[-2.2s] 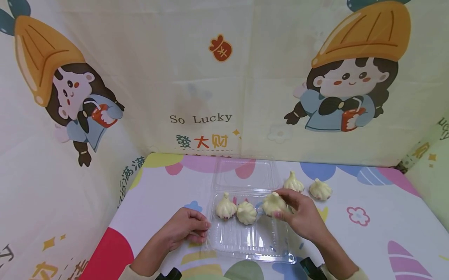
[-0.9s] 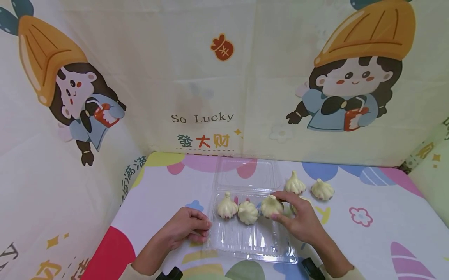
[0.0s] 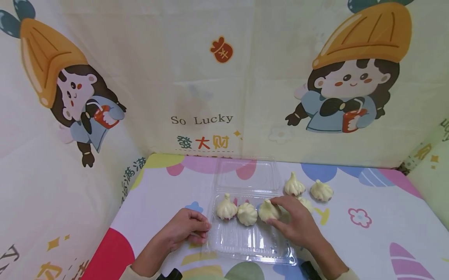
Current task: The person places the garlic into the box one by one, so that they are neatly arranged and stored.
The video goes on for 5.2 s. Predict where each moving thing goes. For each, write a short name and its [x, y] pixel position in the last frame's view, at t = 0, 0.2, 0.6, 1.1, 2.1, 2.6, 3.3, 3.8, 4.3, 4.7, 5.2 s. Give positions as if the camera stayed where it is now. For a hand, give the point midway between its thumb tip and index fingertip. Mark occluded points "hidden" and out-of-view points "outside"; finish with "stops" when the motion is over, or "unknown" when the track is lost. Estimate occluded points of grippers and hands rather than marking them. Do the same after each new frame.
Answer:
right hand: [270, 214] [270, 214] [269, 214] [268, 215] [268, 216] [268, 217] [272, 214] [285, 208] [295, 208] [299, 209] [302, 209]

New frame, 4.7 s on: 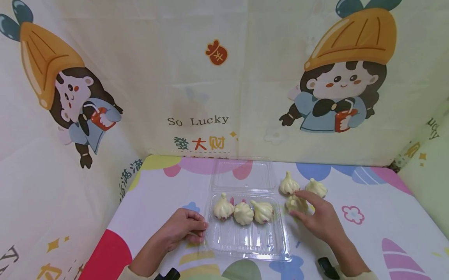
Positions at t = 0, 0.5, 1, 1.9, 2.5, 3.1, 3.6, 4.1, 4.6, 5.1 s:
white garlic bulb: [296, 205] [296, 205] [296, 205] [296, 204] [296, 203] [296, 203] [295, 203] [292, 204] [288, 205] [285, 208]

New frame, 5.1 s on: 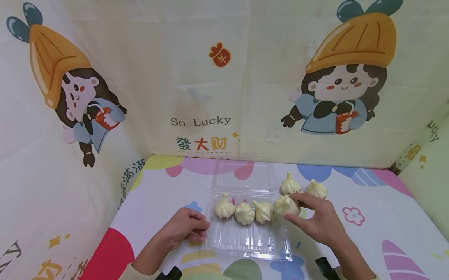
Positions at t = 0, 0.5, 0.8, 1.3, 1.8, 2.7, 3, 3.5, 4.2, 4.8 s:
white garlic bulb: [286, 207] [284, 209] [282, 210] [278, 212] [275, 214] [266, 218] [263, 219] [255, 222] [249, 223] [245, 225]
right hand: [287, 210] [285, 212] [282, 214] [279, 215] [275, 218] [265, 221] [261, 223] [254, 225] [248, 227] [243, 229]

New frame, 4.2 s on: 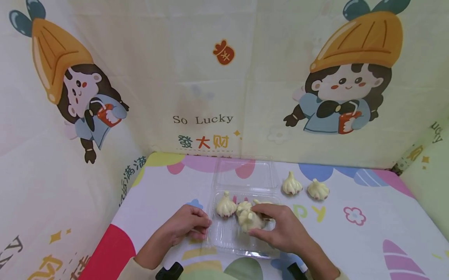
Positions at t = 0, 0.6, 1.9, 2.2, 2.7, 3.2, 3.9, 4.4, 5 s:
white garlic bulb: [250, 222] [246, 223] [236, 228] [234, 228] [232, 230] stops
right hand: [249, 225] [245, 228] [233, 232] [230, 232] [228, 234] stops

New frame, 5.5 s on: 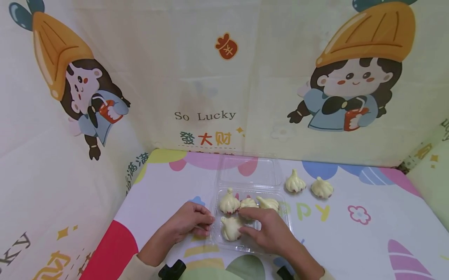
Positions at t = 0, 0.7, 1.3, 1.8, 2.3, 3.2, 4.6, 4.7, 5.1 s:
right hand: [239, 225] [255, 217] [271, 207] [282, 201] [295, 197] [313, 190] [326, 187] stops

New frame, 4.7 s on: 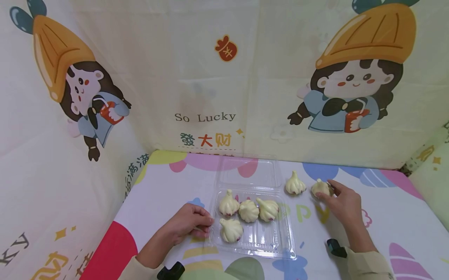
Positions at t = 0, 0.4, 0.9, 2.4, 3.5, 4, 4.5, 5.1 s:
white garlic bulb: [321, 190] [320, 190] [320, 191] [313, 195] [297, 201] [291, 206] [285, 211] [279, 218]
right hand: [326, 189] [326, 190] [325, 190] [315, 194] [298, 200] [293, 205] [287, 210] [279, 219]

